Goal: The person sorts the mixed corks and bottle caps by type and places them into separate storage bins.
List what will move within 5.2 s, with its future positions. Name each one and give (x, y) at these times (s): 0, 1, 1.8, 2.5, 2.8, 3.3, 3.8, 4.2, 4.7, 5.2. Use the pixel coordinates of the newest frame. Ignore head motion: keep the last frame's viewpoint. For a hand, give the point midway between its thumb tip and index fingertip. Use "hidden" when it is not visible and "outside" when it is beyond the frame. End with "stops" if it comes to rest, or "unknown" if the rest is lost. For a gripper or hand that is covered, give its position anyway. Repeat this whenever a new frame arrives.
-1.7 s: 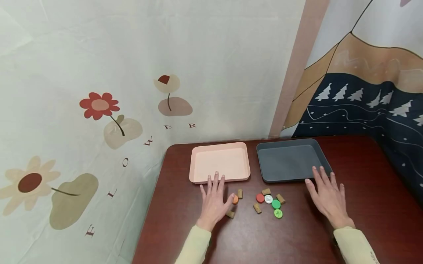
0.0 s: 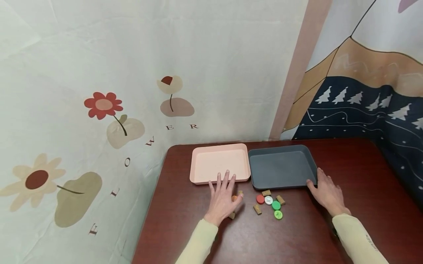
brown cork: (280, 199) (280, 199) (279, 199) (278, 198) (280, 200) (282, 197) (290, 189) (295, 176) (296, 169) (294, 169)
right hand: (308, 175) (296, 184) (275, 205) (274, 204) (276, 204) (278, 201) (284, 190) (290, 178) (291, 170) (289, 170)

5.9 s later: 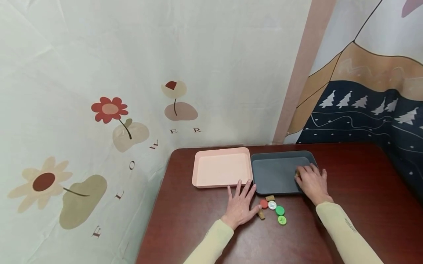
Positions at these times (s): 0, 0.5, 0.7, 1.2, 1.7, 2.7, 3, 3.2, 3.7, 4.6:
brown cork: (261, 215) (261, 215) (261, 215) (261, 215) (261, 215) (259, 214) (262, 215) (264, 211) (275, 200) (296, 175)
left hand: (253, 196) (253, 195) (252, 195) (239, 192) (225, 199) (224, 202) (228, 202) (232, 202) (247, 204) (253, 197)
right hand: (292, 174) (292, 182) (289, 187) (272, 201) (256, 216) (254, 218) (256, 216) (259, 213) (270, 202) (291, 175)

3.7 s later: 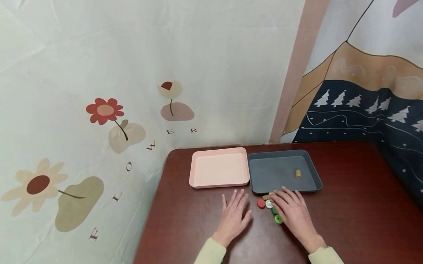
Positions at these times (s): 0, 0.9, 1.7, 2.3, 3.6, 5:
brown cork: (272, 199) (292, 174) (290, 169) (289, 173) stops
left hand: (243, 204) (249, 196) (250, 197) (250, 199) (222, 202) (227, 221)
right hand: (266, 201) (287, 174) (285, 169) (284, 172) (307, 180) (306, 183)

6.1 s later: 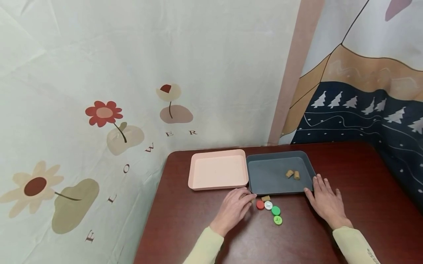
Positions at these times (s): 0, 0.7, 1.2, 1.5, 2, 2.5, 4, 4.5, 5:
left hand: (248, 200) (263, 186) (263, 179) (264, 178) (265, 177) (265, 175) (241, 189) (237, 202) (239, 204)

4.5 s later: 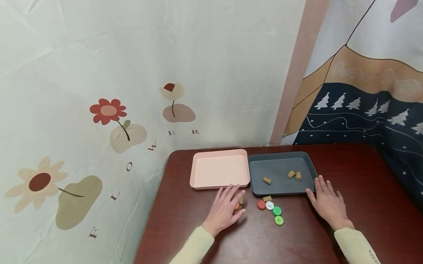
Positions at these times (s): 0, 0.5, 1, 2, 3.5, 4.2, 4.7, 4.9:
brown cork: (241, 200) (241, 200) (241, 200) hidden hidden hidden (261, 175) (261, 176)
left hand: (239, 201) (241, 204) (241, 204) (242, 203) (258, 183) (257, 175) stops

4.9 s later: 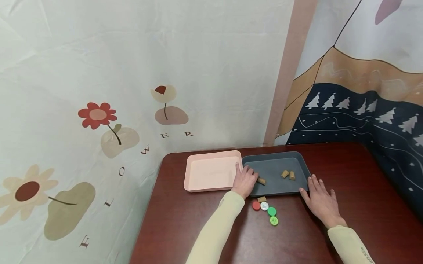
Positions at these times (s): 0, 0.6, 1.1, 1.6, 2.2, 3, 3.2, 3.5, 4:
left hand: (249, 177) (247, 174) (241, 183) (237, 190) (232, 193) stops

